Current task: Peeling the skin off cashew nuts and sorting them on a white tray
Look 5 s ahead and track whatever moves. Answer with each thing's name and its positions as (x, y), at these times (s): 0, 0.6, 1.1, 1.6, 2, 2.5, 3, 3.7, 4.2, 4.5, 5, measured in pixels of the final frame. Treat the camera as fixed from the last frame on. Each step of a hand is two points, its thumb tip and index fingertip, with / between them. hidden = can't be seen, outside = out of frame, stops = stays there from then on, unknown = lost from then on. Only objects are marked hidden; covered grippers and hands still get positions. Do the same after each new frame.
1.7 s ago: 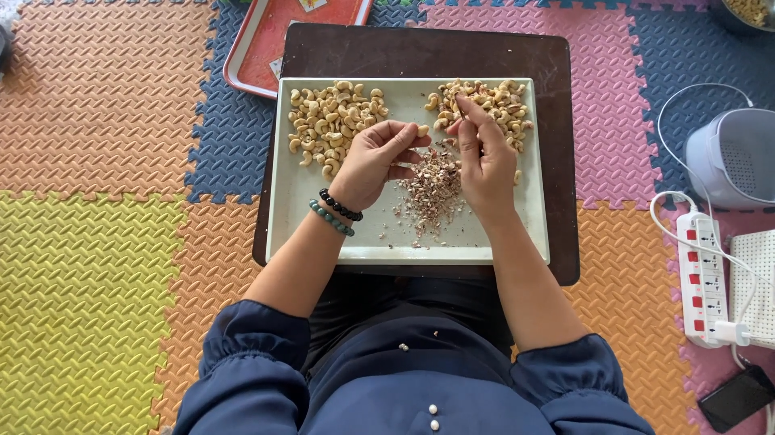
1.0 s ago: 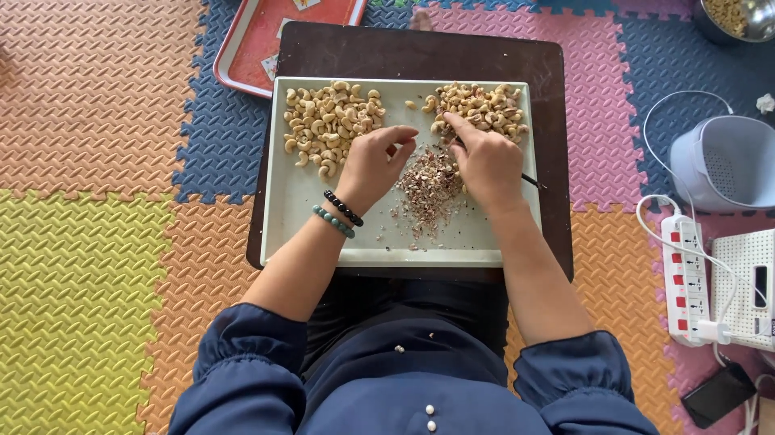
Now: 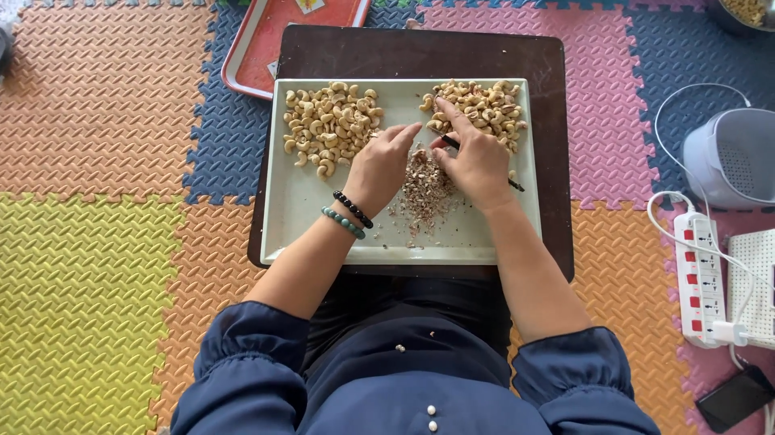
small black-handled peeling knife: (477, 161) (452, 147) (448, 145) (471, 135) (456, 142) (445, 145) (444, 147) stops
cashew with brown skin patches: hidden (424, 139) (420, 142) (422, 145) (419, 132) (410, 120) (413, 122) (414, 123) stops
left hand: (407, 143)/(423, 124) (416, 141)/(417, 131) (417, 140)/(417, 138) (416, 135)/(421, 138) (414, 132)/(417, 126) (409, 128)/(408, 108) (412, 131)/(411, 111) (415, 131)/(414, 116) (416, 131)/(419, 115) stops
right hand: (436, 151)/(440, 98) (417, 156)/(435, 95) (420, 153)/(433, 99) (433, 136)/(465, 80) (415, 147)/(433, 100) (422, 135)/(420, 113) (424, 136)/(418, 120) (425, 134)/(419, 125) (425, 139)/(425, 117) (423, 137)/(421, 120) (420, 137)/(420, 121)

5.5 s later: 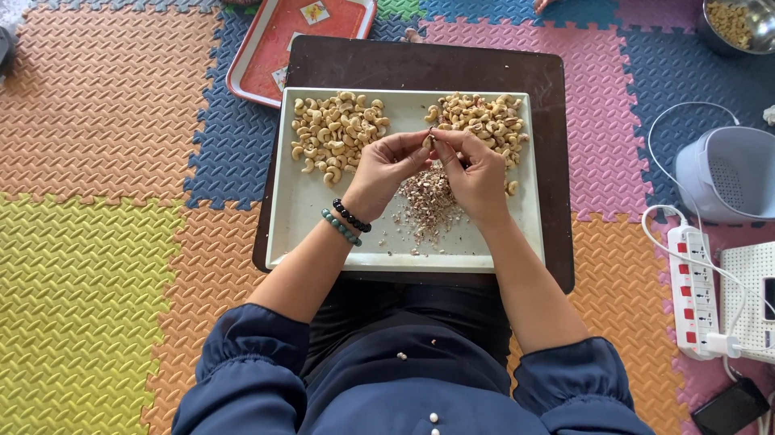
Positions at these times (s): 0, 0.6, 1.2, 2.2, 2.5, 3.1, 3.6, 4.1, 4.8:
right hand: (436, 141)/(432, 131) (441, 139)/(436, 127) (435, 142)/(430, 132) (428, 149)/(429, 124) (426, 149)/(430, 124) (426, 148)/(426, 132) (426, 152)/(426, 128) (428, 151)/(427, 129) (433, 149)/(479, 92)

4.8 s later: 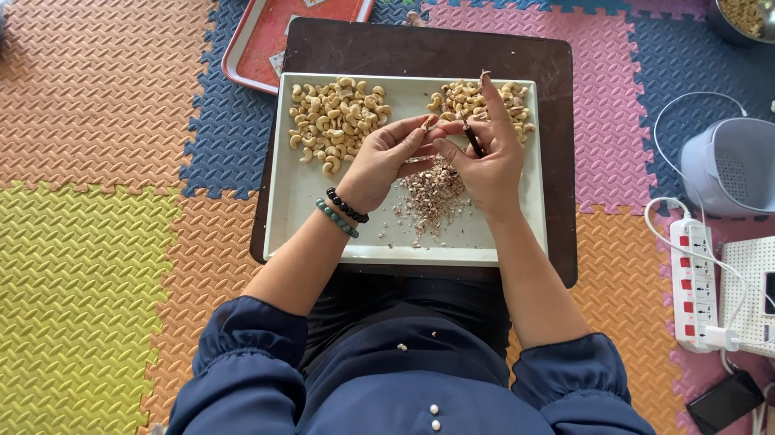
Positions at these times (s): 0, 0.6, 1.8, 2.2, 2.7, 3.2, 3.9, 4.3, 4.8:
small black-handled peeling knife: (475, 143) (468, 149) (457, 153) (461, 153) stops
right hand: (435, 139)/(484, 80) (439, 138)/(440, 114) (432, 140)/(432, 115) (434, 134)/(431, 118) (431, 136)/(428, 120) (436, 135)/(434, 120) (437, 132)/(435, 117) (441, 129)/(436, 118) (434, 132)/(431, 123)

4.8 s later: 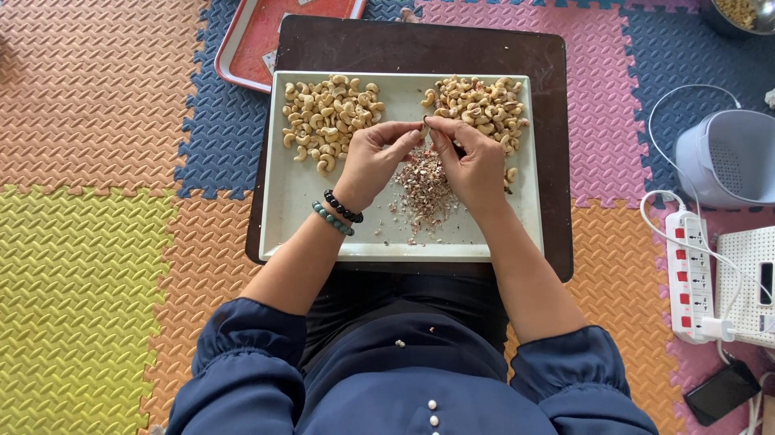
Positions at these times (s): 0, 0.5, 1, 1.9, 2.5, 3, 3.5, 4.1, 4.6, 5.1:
left hand: (421, 132)/(424, 123) (418, 132)/(421, 121) (416, 134)/(422, 124) (415, 128)/(414, 110) (415, 127)/(417, 112) (417, 132)/(418, 120) (415, 131)/(418, 119) (415, 130)/(418, 117) (414, 131)/(417, 121) (413, 133)/(416, 125)

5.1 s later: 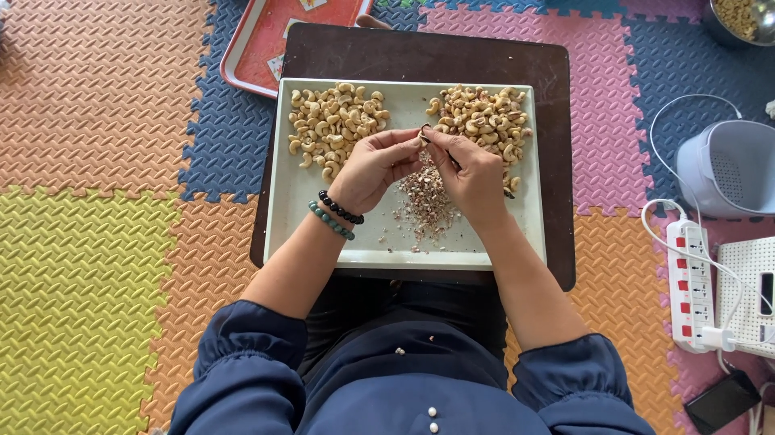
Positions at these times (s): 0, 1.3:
left hand: (418, 141)/(421, 134) (423, 149)/(432, 117)

